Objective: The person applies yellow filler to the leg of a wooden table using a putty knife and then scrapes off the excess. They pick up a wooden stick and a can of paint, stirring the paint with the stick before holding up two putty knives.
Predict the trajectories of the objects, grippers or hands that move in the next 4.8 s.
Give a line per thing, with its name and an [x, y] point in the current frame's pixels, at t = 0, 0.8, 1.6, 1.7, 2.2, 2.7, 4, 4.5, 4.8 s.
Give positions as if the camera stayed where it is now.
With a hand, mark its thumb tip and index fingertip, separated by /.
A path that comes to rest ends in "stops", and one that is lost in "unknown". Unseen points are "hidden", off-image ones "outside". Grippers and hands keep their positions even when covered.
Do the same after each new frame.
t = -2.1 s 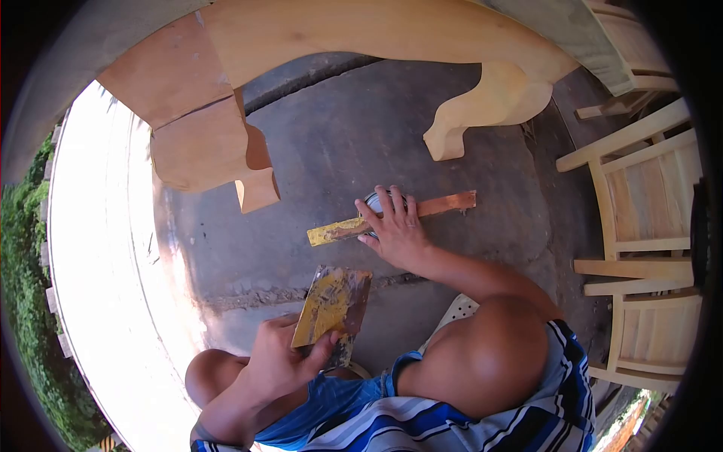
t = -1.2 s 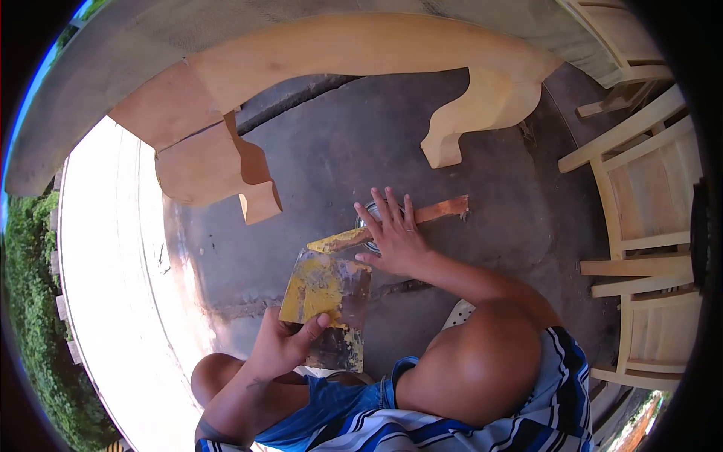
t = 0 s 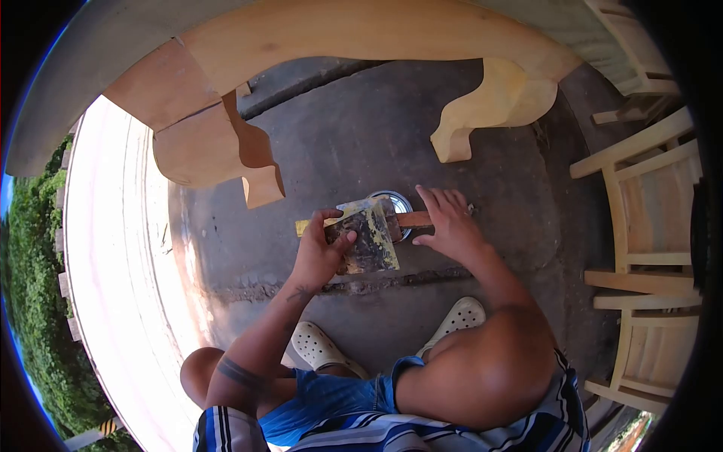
yellow-stained putty scraper: [367, 212] [312, 225] hidden hidden hidden hidden hidden hidden hidden
dark metal putty scraper: [364, 241] [381, 227] stops
long wooden beam: hidden [211, 17] [211, 17] [211, 17] [211, 17] [204, 13] [149, 58] [147, 72] [132, 79]
wooden table with curved legs: [339, 28] [339, 28] [339, 28] [339, 28] [339, 28] outside outside [314, 9] [312, 30]
left hand: [353, 232]/[345, 216] [218, 264]/[216, 265] [153, 52]/[155, 58] [158, 37]/[162, 42] outside outside [124, 55]/[135, 51] [120, 62]/[128, 67] [109, 64]/[113, 75]
right hand: [418, 240]/[422, 187] [500, 220]/[500, 188] unknown

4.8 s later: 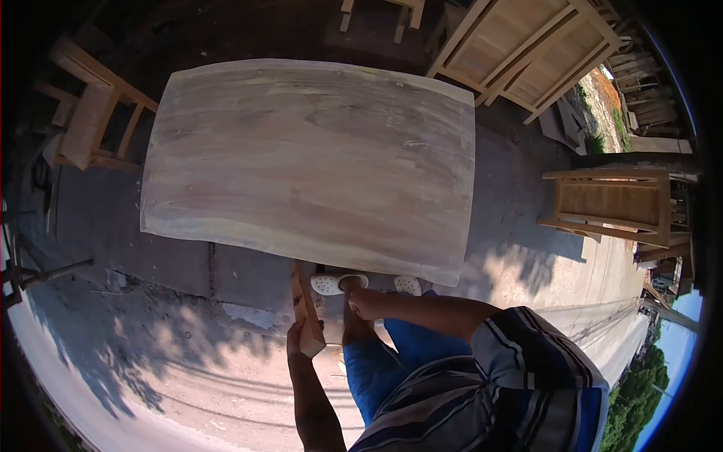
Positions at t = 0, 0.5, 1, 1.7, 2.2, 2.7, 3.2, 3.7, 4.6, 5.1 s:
flat wooden stir stick with yellow tip: [437, 187] [437, 187] [437, 187] [437, 187] [453, 183] [469, 180] [483, 177] [493, 185] [495, 171] [495, 171]
metal can of yellow filler: hidden [452, 188] [452, 188] hidden hidden hidden [479, 162] [490, 170] hidden hidden
long wooden beam: [305, 307] [409, 355] [506, 325] [472, 255] [476, 238] [470, 243] [475, 228] [478, 218] [486, 208] [490, 196]
wooden table with curved legs: [311, 164] [311, 164] [311, 164] [311, 164] [311, 164] [311, 164] [311, 164] [311, 164] [311, 164] [368, 182]
left hand: [301, 319]/[313, 315] [425, 371]/[428, 367] [526, 333]/[520, 340] [483, 256]/[486, 259] [487, 229]/[490, 236] [483, 236]/[486, 244] [485, 220]/[490, 228] [488, 208]/[494, 218] [480, 202]/[480, 194] [479, 196]/[473, 190]
right hand: [358, 312]/[355, 308] [468, 336]/[461, 327] [541, 308]/[539, 304] [472, 196]/[478, 189] [428, 181]/[450, 170] [430, 181]/[449, 174] [477, 167]/[493, 160] [488, 171]/[504, 165] [445, 140]/[434, 149] [446, 145]/[439, 156]

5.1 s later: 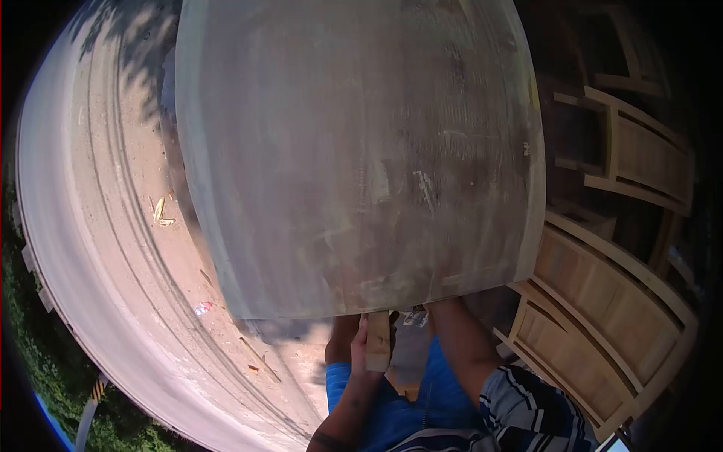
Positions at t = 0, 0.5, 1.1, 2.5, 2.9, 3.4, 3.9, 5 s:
long wooden beam: [378, 337] [383, 336] [391, 296] [360, 269] [372, 264] stops
wooden table with curved legs: [356, 147] [355, 111] [356, 133] hidden hidden [344, 252] stops
left hand: [371, 322]/[378, 309] [350, 332]/[365, 310] [384, 318]/[354, 301] [373, 306]/[343, 295] [378, 320]/[351, 305] [358, 344]/[351, 331] [283, 366]/[282, 361] [400, 365]/[398, 362]
right hand: [442, 246]/[422, 239] [439, 245]/[420, 239] [466, 224]/[443, 220] unknown

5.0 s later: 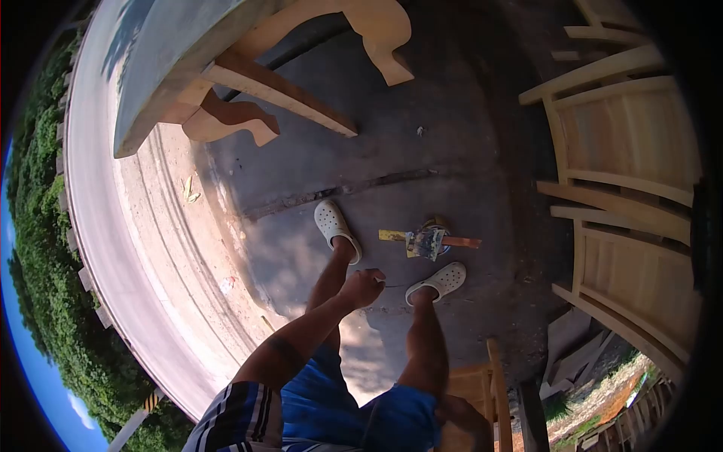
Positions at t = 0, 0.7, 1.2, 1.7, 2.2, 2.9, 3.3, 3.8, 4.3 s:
long wooden beam: [282, 96] [282, 96] [282, 96] hidden hidden [320, 155] [359, 171] [385, 169] [424, 163]
wooden table with curved legs: [203, 45] [203, 45] [203, 45] [203, 45] outside outside [287, 7] [290, 21] [265, 31]
left hand: [383, 284]/[382, 281] [220, 205]/[225, 206] [200, 179]/[217, 177] [159, 110]/[185, 93] [173, 90]/[194, 85] [189, 100]/[209, 90] [223, 119]/[241, 110] [238, 138]/[258, 126] [251, 146]/[272, 152]
right hand: [435, 411]/[430, 407] [300, 270]/[305, 273] [276, 188]/[277, 195] [279, 70]/[269, 80] [277, 70]/[296, 82] [320, 129]/[307, 130] [370, 136]/[352, 139] [414, 128]/[395, 115] [437, 127]/[422, 128]

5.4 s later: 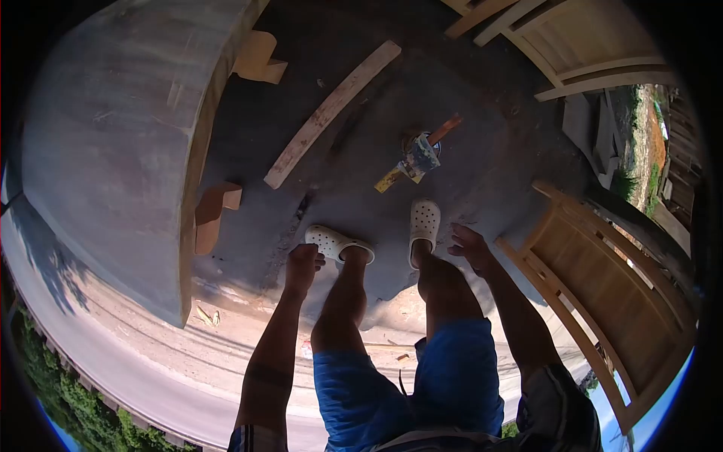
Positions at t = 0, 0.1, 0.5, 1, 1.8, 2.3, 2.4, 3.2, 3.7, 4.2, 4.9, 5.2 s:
flat wooden stir stick with yellow tip: [419, 154] [419, 154] [419, 154] [413, 160] [421, 144] [423, 153] [423, 156] [428, 149] [438, 148] [435, 120] [297, 141] [304, 154]
yellow-stained putty scraper: hidden hidden hidden [454, 153] [474, 147] hidden hidden hidden hidden hidden [459, 148] [454, 147]
dark metal putty scraper: [420, 157] [420, 157] [423, 156] [469, 143] [488, 147] [489, 150] [487, 149] [484, 149] [485, 156] [481, 145] [472, 143] [467, 139]
round can lid with yellow underside: hidden hidden [422, 146] [422, 146] [422, 146] [419, 141] [421, 141] hidden hidden hidden [319, 120] [328, 122]
left hand: [315, 247]/[320, 249] [342, 215]/[343, 217] [407, 162]/[397, 156] [412, 171]/[406, 151] [428, 161]/[418, 139] [426, 156]/[427, 138] [430, 162]/[431, 144] [430, 159]/[433, 140] [434, 162]/[440, 143] [429, 134]/[425, 126] [295, 128]/[293, 127] [297, 140]/[299, 142]
right hand: [451, 233]/[449, 229] [446, 212]/[446, 210] [419, 170]/[416, 172] [464, 160]/[460, 152] [482, 156]/[482, 151] [481, 156]/[480, 153] [480, 156]/[480, 153] [478, 158]/[479, 154] [477, 158]/[476, 154] [475, 153]/[474, 151] [470, 154]/[471, 147] [465, 153]/[465, 146]

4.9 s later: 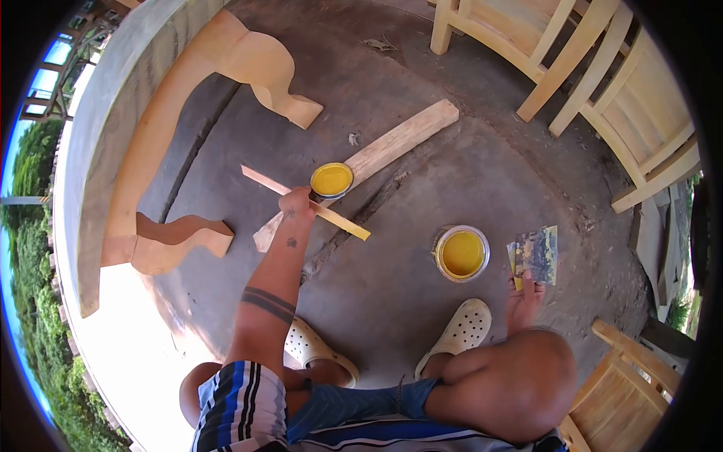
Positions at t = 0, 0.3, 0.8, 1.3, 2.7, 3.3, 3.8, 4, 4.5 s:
flat wooden stir stick with yellow tip: [306, 203] [302, 219] [443, 213] [375, 159] [400, 162] [410, 154] [419, 153] [424, 161] [379, 139]
yellow-stained putty scraper: [516, 261] [508, 259] [490, 256] [558, 221] [556, 230] [512, 233] [464, 248] [459, 255] [518, 233]
dark metal putty scraper: [537, 255] [530, 247] [483, 235] [433, 148] [452, 178] [464, 180] [474, 184] [473, 190] [443, 132]
left hand: [306, 186]/[306, 184] [298, 198]/[300, 201] [458, 231]/[448, 224] [406, 148]/[397, 153] [430, 170]/[418, 171] [440, 168]/[428, 165] [451, 175]/[437, 168] [453, 179]/[441, 173] [409, 128]/[401, 128]
right hand: [530, 273]/[533, 263] [524, 269]/[525, 259] [476, 270]/[471, 252] [558, 228]/[563, 219] [588, 222]/[547, 193] [535, 217]/[521, 210] [485, 231]/[487, 218] [478, 234]/[475, 220] [532, 215]/[525, 209]

